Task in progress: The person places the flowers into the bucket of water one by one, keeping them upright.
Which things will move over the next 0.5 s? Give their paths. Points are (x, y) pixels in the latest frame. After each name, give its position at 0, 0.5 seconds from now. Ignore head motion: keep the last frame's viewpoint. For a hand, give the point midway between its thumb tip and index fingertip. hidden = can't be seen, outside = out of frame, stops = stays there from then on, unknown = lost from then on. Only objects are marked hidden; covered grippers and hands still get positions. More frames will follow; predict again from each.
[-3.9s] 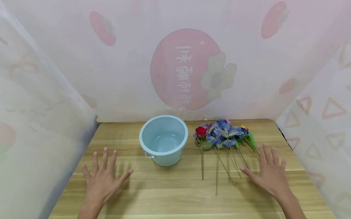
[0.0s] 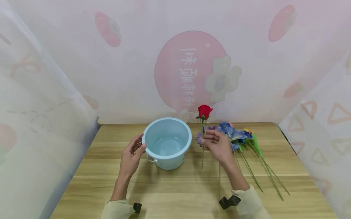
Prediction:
red rose: (204, 116) (198, 98)
right hand: (197, 135) (190, 121)

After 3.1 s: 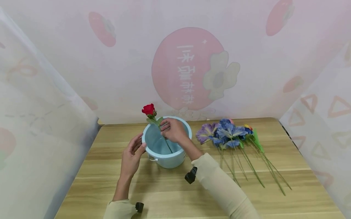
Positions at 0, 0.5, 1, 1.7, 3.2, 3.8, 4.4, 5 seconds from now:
red rose: (150, 113) (160, 119) (165, 122) stops
light blue iris flower: (231, 132) (231, 132) (231, 132) (231, 132) (231, 132) (232, 133) (231, 129) (232, 120)
right hand: (154, 129) (157, 126) (166, 122) (194, 122) (229, 144) (228, 148) (228, 146) (227, 136)

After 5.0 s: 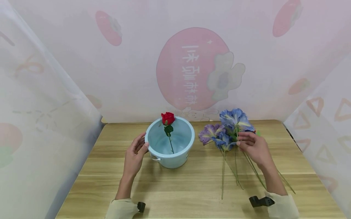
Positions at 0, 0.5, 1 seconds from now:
light blue iris flower: (236, 121) (232, 108) (218, 98)
right hand: (230, 137) (224, 127) (209, 117)

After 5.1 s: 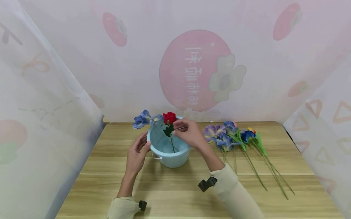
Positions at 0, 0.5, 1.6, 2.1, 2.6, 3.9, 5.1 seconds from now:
dark blue rose: (248, 136) (248, 136) (248, 136) (248, 136) (248, 136) (249, 137) (249, 125)
right hand: (167, 128) (190, 126) (232, 142) (254, 149) (264, 155) (264, 160) (266, 148)

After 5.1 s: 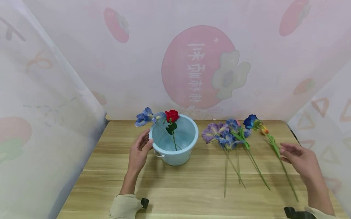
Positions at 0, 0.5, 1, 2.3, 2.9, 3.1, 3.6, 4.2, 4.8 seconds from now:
dark blue rose: (253, 123) (242, 109) (237, 101) (224, 91) (222, 70) (218, 66) (202, 70) (186, 84) (181, 88)
right hand: (270, 147) (259, 135) (245, 128) (216, 124) (204, 110) (199, 107) (185, 107) (176, 117) (171, 120)

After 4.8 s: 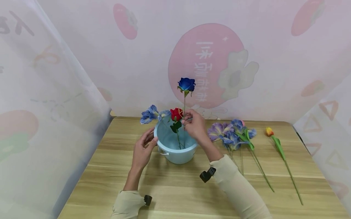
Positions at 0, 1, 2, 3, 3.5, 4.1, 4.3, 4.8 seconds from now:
dark blue rose: (186, 87) (185, 101) (184, 105) stops
right hand: (176, 118) (179, 119) (189, 119) (238, 133) (255, 137) (263, 143) (257, 146) (249, 151)

